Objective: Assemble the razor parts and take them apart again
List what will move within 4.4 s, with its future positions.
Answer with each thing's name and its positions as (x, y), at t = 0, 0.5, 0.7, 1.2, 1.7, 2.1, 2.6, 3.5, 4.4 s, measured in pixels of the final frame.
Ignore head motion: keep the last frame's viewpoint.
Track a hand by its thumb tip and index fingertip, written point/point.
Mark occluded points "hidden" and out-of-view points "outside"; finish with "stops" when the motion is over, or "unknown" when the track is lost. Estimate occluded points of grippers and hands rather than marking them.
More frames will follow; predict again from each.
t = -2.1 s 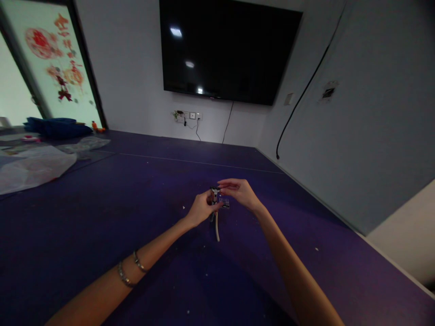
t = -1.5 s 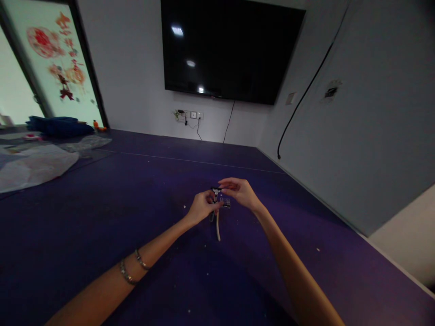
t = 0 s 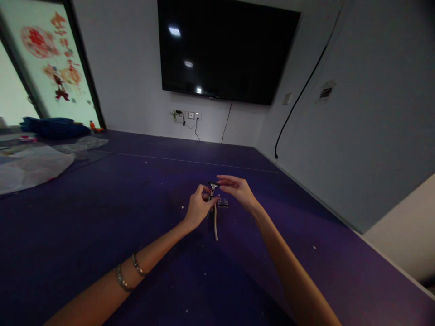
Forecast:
black and grey razor handle: (210, 197) (206, 197) (206, 196) (206, 198) (208, 209) (207, 212) stops
razor head with green strip: (214, 185) (212, 182) (208, 178) (210, 178) (200, 201) (200, 201) (198, 198) (215, 188) (221, 189)
left hand: (220, 197)/(211, 196) (212, 188)/(212, 188) (211, 186)/(213, 188) (212, 188)/(214, 189) (199, 182)/(200, 183) (199, 185)/(200, 186) (201, 202)/(201, 196) (214, 193)/(217, 183) (214, 189)/(222, 184)
right hand: (221, 188)/(217, 177) (226, 187)/(221, 184) (216, 199)/(213, 198) (207, 200)/(209, 206) (209, 208)/(212, 212) (207, 214)/(211, 213) (220, 199)/(221, 203) (228, 185)/(227, 185) (222, 194)/(222, 184)

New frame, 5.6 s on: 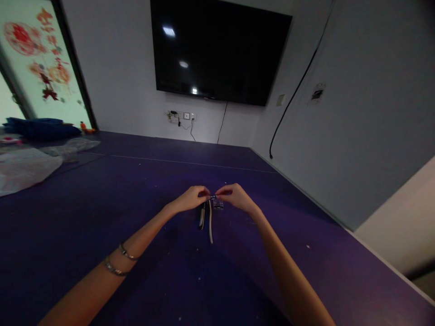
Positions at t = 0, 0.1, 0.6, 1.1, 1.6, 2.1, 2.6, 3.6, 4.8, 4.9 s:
black and grey razor handle: (202, 216) (202, 216) (202, 216) (202, 216) (202, 216) (202, 216) (202, 216) (202, 211) (232, 216) (241, 217)
left hand: (209, 198)/(210, 196) (210, 201)/(211, 193) (218, 209)/(220, 196) (218, 209)/(219, 198) (218, 211)/(220, 200) (219, 210)/(220, 202) (220, 210)/(222, 200) (207, 220)/(204, 219) (213, 218)/(207, 222) (212, 219)/(206, 223)
right hand: (219, 197)/(215, 196) (222, 196)/(218, 195) (226, 200)/(223, 198) (225, 204)/(221, 202) (225, 204)/(221, 203) (226, 204)/(221, 203) (230, 202)/(225, 200) (220, 192)/(216, 192) (228, 206)/(228, 202) (236, 207)/(235, 205)

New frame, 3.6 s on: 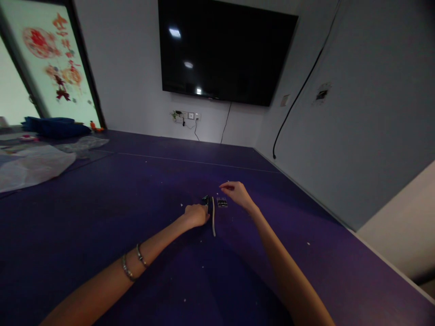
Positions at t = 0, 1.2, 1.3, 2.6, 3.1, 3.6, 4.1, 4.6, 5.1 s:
black and grey razor handle: (206, 205) (233, 206) (242, 208) (273, 219) (277, 224) stops
long curved white razor handle: (213, 216) (213, 218) (213, 218) (215, 216) (236, 213) (258, 214) (287, 221) (286, 222) (291, 233)
bunch of razor cartridges: (222, 203) (222, 203) (222, 203) (222, 203) (222, 203) (222, 202) (222, 202) (222, 202) (236, 212)
left hand: (210, 215)/(207, 214) (216, 213)/(209, 217) (215, 214)/(209, 218) (215, 216)/(211, 219) (232, 215)/(227, 217) (233, 209)/(227, 209) (220, 205)/(221, 196) (221, 205)/(222, 196) (234, 217)/(237, 199)
right hand: (223, 189)/(219, 188) (230, 202)/(230, 199) (238, 204)/(238, 202) (272, 216)/(269, 215) (237, 200)/(238, 198) (252, 200)/(250, 203) (281, 214)/(281, 218) (278, 210)/(278, 214) (246, 220)/(241, 202)

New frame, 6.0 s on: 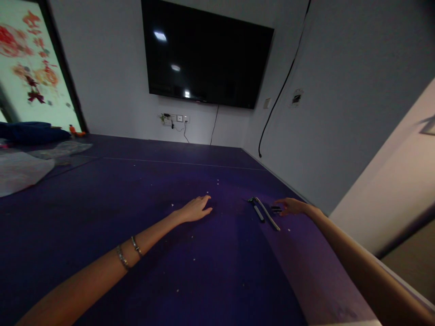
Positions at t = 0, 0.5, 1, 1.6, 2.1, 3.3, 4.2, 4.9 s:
left hand: (212, 209)/(211, 200) (205, 207)/(206, 201) (188, 201)/(189, 196) (166, 204)/(168, 200) stops
right hand: (281, 215)/(273, 204) (278, 216)/(269, 204) (277, 209)/(268, 200) (232, 215)/(233, 206) (233, 216)/(233, 209) (233, 217)/(233, 209) (261, 212)/(258, 211) (260, 213)/(257, 215)

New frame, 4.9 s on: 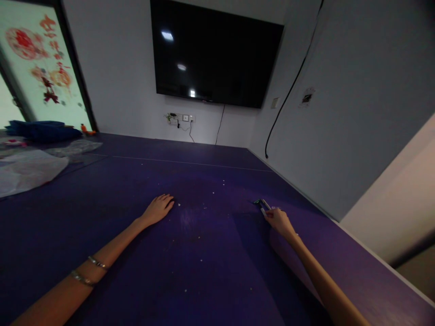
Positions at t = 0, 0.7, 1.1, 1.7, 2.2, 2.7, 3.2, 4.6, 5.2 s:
black and grey razor handle: (264, 213) (231, 199) (219, 202) (204, 205) (201, 204) stops
long curved white razor handle: (268, 206) (268, 206) (268, 206) (268, 206) (268, 206) (274, 216) (270, 215) (211, 206) (211, 206)
left hand: (174, 203)/(174, 198) (228, 202)/(225, 212) (225, 200)/(219, 212) (206, 202)/(202, 208) (203, 202)/(199, 201) (204, 207)/(199, 207) (203, 207)/(199, 211) (198, 200)/(198, 207) (194, 198)/(194, 206)
right hand: (267, 216)/(263, 217) (236, 205)/(233, 199) (227, 211)/(222, 197) (244, 212)/(249, 197) (275, 215)/(273, 210) (276, 219)/(278, 222) (270, 218)/(273, 224) (230, 208)/(226, 204) (284, 217)/(272, 205)

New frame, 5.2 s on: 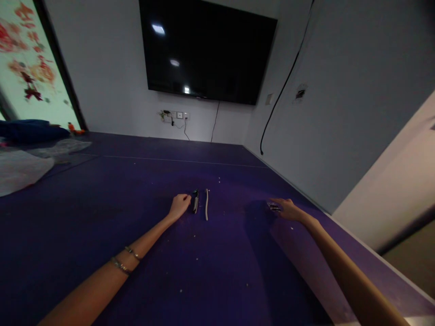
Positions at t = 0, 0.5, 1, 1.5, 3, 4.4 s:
bunch of razor cartridges: (275, 207) (274, 207) (262, 202) (221, 200) stops
left hand: (189, 197)/(190, 205) (190, 197)/(190, 205) (191, 197)/(191, 206) (191, 198)/(191, 206) (190, 196)/(190, 205) (168, 195)/(164, 191)
right hand: (279, 212)/(267, 201) (278, 211)/(269, 205) (265, 207)/(259, 193) (225, 205)/(219, 191) (248, 203)/(243, 196) (248, 204)/(243, 200)

